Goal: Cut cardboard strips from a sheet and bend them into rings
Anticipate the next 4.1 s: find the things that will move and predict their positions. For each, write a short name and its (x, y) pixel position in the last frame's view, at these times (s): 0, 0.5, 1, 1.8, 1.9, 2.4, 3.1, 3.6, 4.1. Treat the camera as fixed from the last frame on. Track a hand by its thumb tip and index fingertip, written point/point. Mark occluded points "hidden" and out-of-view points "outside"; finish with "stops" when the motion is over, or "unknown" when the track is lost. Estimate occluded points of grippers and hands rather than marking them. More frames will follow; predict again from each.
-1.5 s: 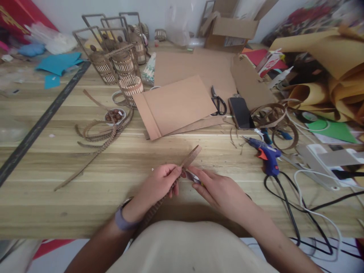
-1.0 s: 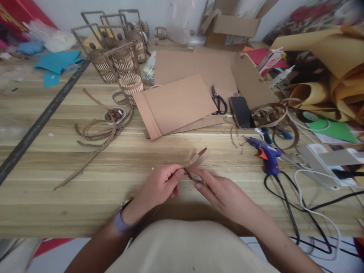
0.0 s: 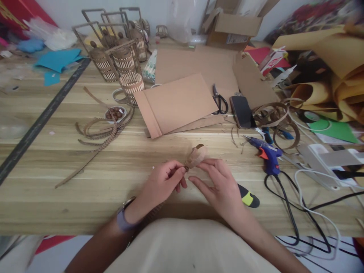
corrugated cardboard strip: (185, 170) (186, 170) (189, 169) (188, 167) (188, 167) (186, 172) (186, 164) (187, 165) (173, 184)
thin curled brown paper strip: (197, 152) (198, 143) (203, 148) (203, 145) (205, 146) (205, 148) (202, 144) (203, 146) (204, 143)
left hand: (185, 168)/(185, 177) (187, 174)/(189, 181) (188, 175)/(189, 182) (187, 172)/(190, 175) (187, 173)/(189, 176) (184, 176)/(183, 182) (184, 169)/(189, 174) (187, 169)/(189, 174) (187, 165)/(188, 172)
right hand: (193, 175)/(193, 166) (193, 170)/(190, 173) (194, 172)/(192, 174) (193, 173)/(189, 175) (193, 174)/(189, 175) (194, 171)/(190, 173) (190, 170)/(186, 170) (194, 166)/(193, 168) (192, 168)/(189, 171)

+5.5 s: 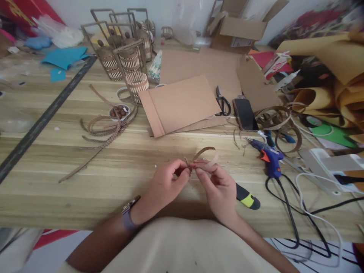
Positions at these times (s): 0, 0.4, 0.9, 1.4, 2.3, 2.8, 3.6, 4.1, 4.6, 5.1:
corrugated cardboard strip: (188, 167) (191, 164) (190, 164) (188, 165) (186, 168) (187, 170) (185, 163) (188, 178) (124, 141) (118, 126)
thin curled brown paper strip: (209, 149) (212, 145) (212, 146) (208, 144) (211, 140) (204, 138) (218, 142) (201, 157) (247, 133) (243, 139)
left hand: (188, 171)/(190, 173) (189, 168)/(196, 171) (188, 169)/(194, 171) (185, 168)/(192, 172) (184, 167)/(187, 176) (185, 169)/(190, 173) (189, 165)/(188, 155) (191, 179)/(192, 165) (121, 151)/(124, 160) (114, 135)/(113, 137)
right hand: (197, 169)/(194, 171) (196, 172)/(190, 172) (196, 170)/(193, 170) (197, 171)/(191, 171) (200, 170)/(196, 170) (202, 163)/(198, 166) (211, 163)/(214, 165) (208, 161)/(209, 169) (262, 146)/(252, 148) (247, 157)/(243, 159)

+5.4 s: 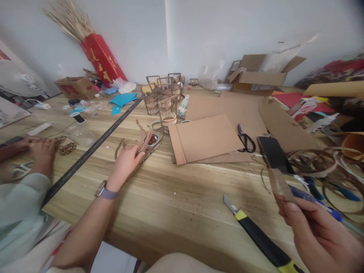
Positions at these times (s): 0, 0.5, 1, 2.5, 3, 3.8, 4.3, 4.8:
corrugated cardboard strip: (143, 146) (149, 150) (145, 162) stops
thin curled brown paper strip: (278, 183) (286, 182) (329, 162) hidden hidden hidden hidden hidden
black and yellow utility knife: (259, 236) (259, 236) (259, 236) hidden (275, 210) (261, 172) stops
rectangular cardboard sheet: (205, 138) (205, 138) (207, 139) hidden (221, 141) (217, 195) (215, 194) (211, 187)
clear plastic ruler: (224, 158) (224, 158) (224, 158) (221, 198) (227, 189) (225, 184) (214, 207) (216, 212)
left hand: (142, 153)/(140, 152) (145, 156)/(145, 155) (175, 153)/(171, 151) unknown
right hand: (283, 202)/(279, 201) (290, 210)/(286, 204) (330, 168)/(337, 164) (260, 227)/(251, 221) (247, 208)/(244, 204) (264, 205)/(250, 194) (230, 213)/(217, 197) (257, 240)/(243, 219)

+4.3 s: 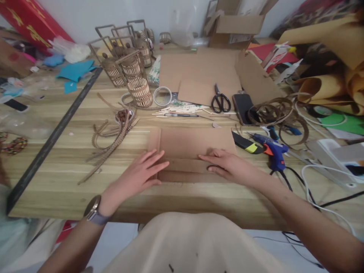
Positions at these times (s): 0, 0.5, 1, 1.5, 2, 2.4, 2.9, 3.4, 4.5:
left hand: (161, 178)/(167, 164) (159, 179)/(167, 170) (155, 177)/(163, 167) (150, 169)/(164, 166) (151, 174)/(158, 169) (150, 173)/(159, 170) (150, 172)/(158, 169) stops
right hand: (208, 167)/(197, 157) (230, 181)/(219, 169) (228, 177)/(218, 165) (227, 173)/(218, 162) (234, 170)/(223, 165) (235, 170)/(226, 169) stops

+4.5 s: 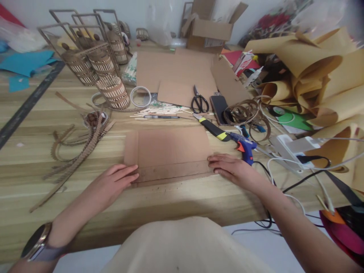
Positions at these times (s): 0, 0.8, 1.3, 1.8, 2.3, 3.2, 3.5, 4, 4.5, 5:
black and clear pen: (160, 117) (160, 117) (160, 117) (160, 117) (160, 117) (160, 117) (160, 117) (160, 117) (160, 117) (173, 121)
left hand: (127, 181)/(139, 177) (130, 181)/(140, 177) (129, 182)/(140, 178) (131, 182)/(141, 177) (130, 182)/(140, 177) (136, 171)/(139, 180) (154, 169)/(162, 173) (162, 172)/(170, 179) (168, 171)/(176, 177) (170, 171)/(175, 182)
right hand: (216, 170)/(209, 170) (216, 169)/(209, 169) (215, 170)/(209, 171) (215, 171)/(211, 172) (215, 171)/(210, 171) (215, 169)/(211, 172) (213, 170)/(210, 173) (213, 169)/(211, 174) (178, 127)/(178, 128) (173, 121)/(173, 120)

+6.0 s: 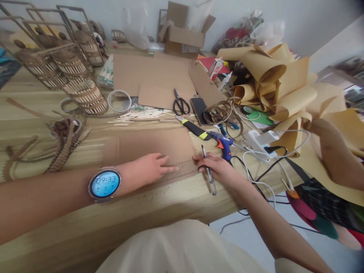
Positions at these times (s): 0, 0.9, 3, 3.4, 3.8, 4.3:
clear plastic ruler: (165, 175) (161, 176) (159, 178) stops
black and clear pen: (209, 171) (189, 195) (210, 175) (215, 188) (181, 195) (183, 191)
left hand: (153, 177)/(158, 187) (134, 177)/(153, 181) (141, 174)/(153, 182) (136, 177)/(152, 181) unknown
right hand: (200, 167)/(198, 171) (167, 192)/(163, 194) (199, 168)/(192, 168) (190, 176)/(183, 175) (163, 188)/(162, 193) (166, 185)/(166, 191)

